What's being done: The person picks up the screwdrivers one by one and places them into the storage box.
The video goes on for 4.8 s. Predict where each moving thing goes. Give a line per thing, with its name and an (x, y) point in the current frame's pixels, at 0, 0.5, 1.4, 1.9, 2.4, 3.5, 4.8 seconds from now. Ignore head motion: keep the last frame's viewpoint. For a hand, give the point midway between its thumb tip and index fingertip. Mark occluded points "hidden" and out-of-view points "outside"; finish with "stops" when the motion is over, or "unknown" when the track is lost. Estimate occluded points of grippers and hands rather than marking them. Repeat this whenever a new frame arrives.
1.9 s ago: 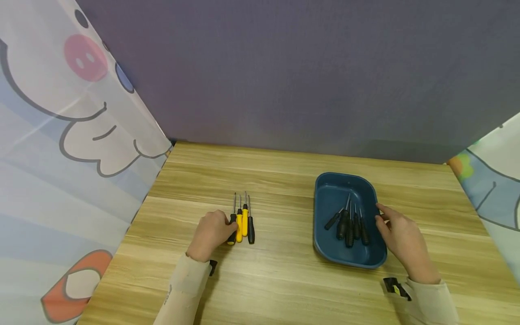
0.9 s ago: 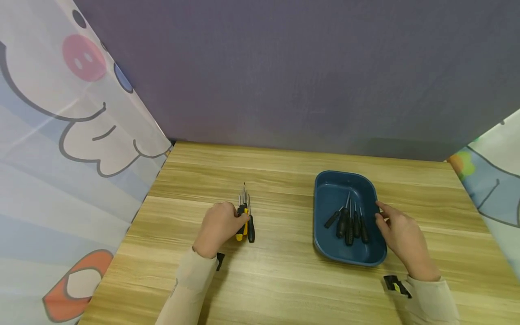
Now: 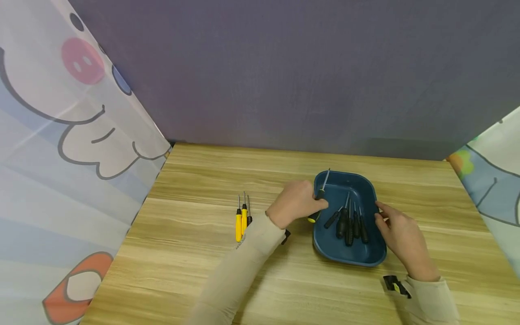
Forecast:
black screwdriver with yellow end cap: (319, 198) (354, 205) (355, 222) stops
left hand: (318, 208) (358, 214) (355, 220) (326, 214) (292, 217) (236, 228) (237, 226)

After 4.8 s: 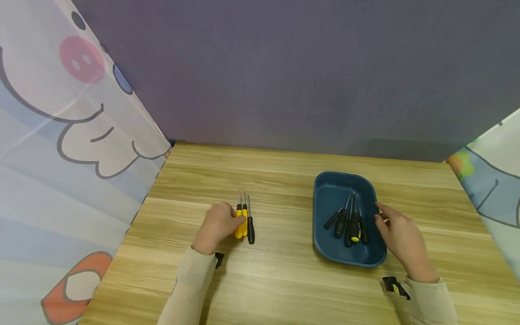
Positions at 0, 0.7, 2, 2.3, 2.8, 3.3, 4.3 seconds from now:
yellow-handled screwdriver: (240, 218) (282, 202) (350, 213) (348, 219) stops
left hand: (236, 226) (280, 210) (358, 219) (356, 220) (352, 219) (315, 213) (247, 220)

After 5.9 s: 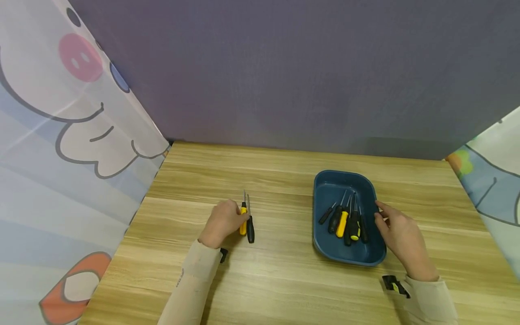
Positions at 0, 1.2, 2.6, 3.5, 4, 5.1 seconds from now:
yellow-handled screwdriver: (244, 214) (289, 198) (350, 216) stops
left hand: (241, 225) (286, 205) (356, 218) (321, 211) (281, 212) (247, 233)

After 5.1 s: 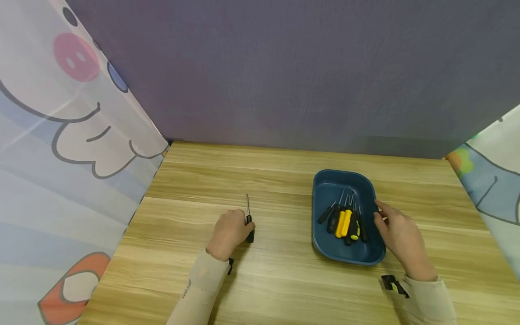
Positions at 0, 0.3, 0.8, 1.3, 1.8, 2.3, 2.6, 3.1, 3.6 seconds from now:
slim black screwdriver: (249, 221) (250, 221) (253, 221) (267, 213) (308, 199) (348, 196) (354, 206) (354, 215) (354, 217)
left hand: (246, 233) (246, 233) (250, 235) (263, 224) (303, 208) (346, 209) (356, 217) stops

